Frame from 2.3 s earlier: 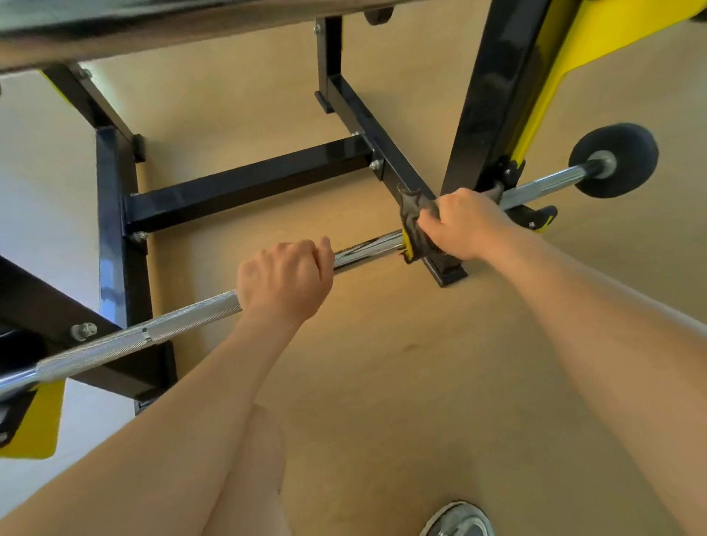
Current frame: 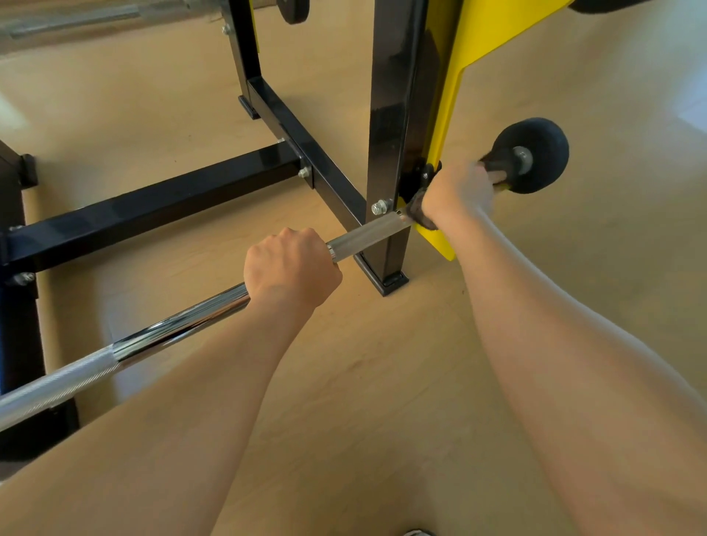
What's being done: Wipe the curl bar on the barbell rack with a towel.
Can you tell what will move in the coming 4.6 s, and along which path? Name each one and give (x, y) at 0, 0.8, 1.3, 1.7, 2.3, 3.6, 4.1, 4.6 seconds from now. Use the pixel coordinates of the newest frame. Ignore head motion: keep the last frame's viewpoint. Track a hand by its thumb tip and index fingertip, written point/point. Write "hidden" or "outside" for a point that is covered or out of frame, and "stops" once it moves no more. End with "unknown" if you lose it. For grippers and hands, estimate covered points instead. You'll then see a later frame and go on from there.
gray and yellow towel: (422, 207) (359, 242) (383, 229) (418, 199) (395, 199) (373, 227) (392, 237) (357, 256)
left hand: (325, 255)/(309, 257) (316, 280)/(310, 258) (314, 282)/(308, 260) (313, 283)/(311, 261) (314, 283)/(309, 260) (313, 280)/(309, 257) (308, 285)/(310, 255) (300, 260)/(312, 223)
right hand: (441, 196)/(472, 175) (337, 278)/(317, 235) (384, 239)/(375, 196) (384, 238)/(389, 194) (383, 210)/(432, 185) (376, 248)/(392, 197) (412, 213)/(409, 211) (383, 231)/(378, 232)

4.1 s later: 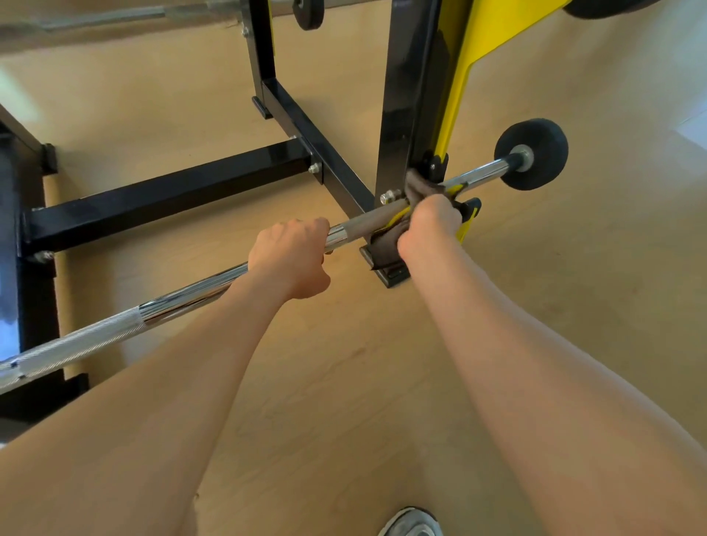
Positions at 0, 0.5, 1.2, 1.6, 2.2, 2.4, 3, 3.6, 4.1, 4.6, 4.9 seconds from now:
gray and yellow towel: (400, 223) (367, 239) (203, 294) (128, 361) (73, 383) (106, 374) (66, 348) (163, 331) (94, 349) outside (11, 364)
left hand: (319, 264)/(322, 236) (314, 238)/(327, 204) (81, 249)/(121, 259) outside outside outside outside/(7, 298) outside/(24, 306) outside/(11, 297) outside outside
right hand: (420, 200)/(416, 199) (393, 213)/(387, 217) (75, 347)/(97, 336) (32, 335)/(83, 346) (58, 386)/(54, 368) (51, 382)/(67, 363) (7, 392)/(27, 385) (117, 360)/(142, 337) (70, 372)/(99, 351) outside outside

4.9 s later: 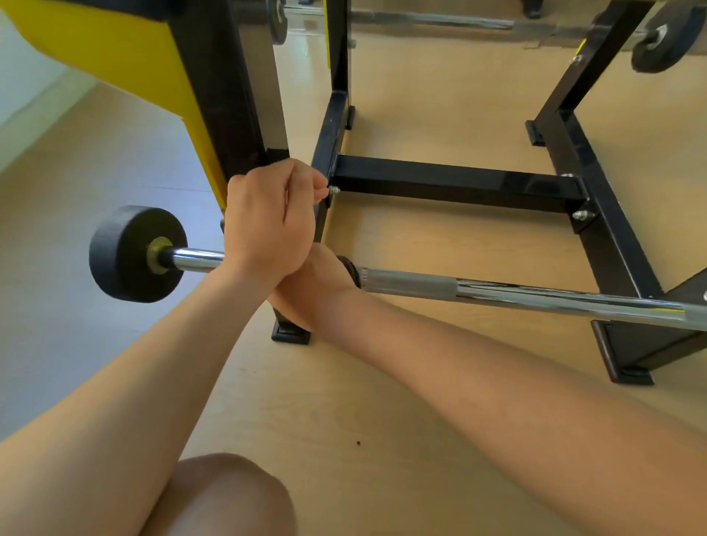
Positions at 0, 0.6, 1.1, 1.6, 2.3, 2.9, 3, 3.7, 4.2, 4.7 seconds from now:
gray and yellow towel: (347, 271) (440, 313) (397, 295) (383, 289) (333, 291) (396, 299) (452, 303) (491, 276) hidden hidden
left hand: (293, 164)/(319, 179) (373, 243)/(358, 269) (353, 259)/(353, 247) (356, 242)/(344, 262) (313, 170)/(323, 208) (347, 220)/(352, 239) (366, 247)/(360, 270) (459, 269)/(443, 294) unknown
right hand: (274, 272)/(273, 277) (383, 305)/(402, 297) (367, 274)/(379, 283) (364, 275)/(361, 293) (317, 245)/(337, 269) (343, 278)/(371, 301) (428, 321)/(446, 325) (496, 292)/(492, 302) unknown

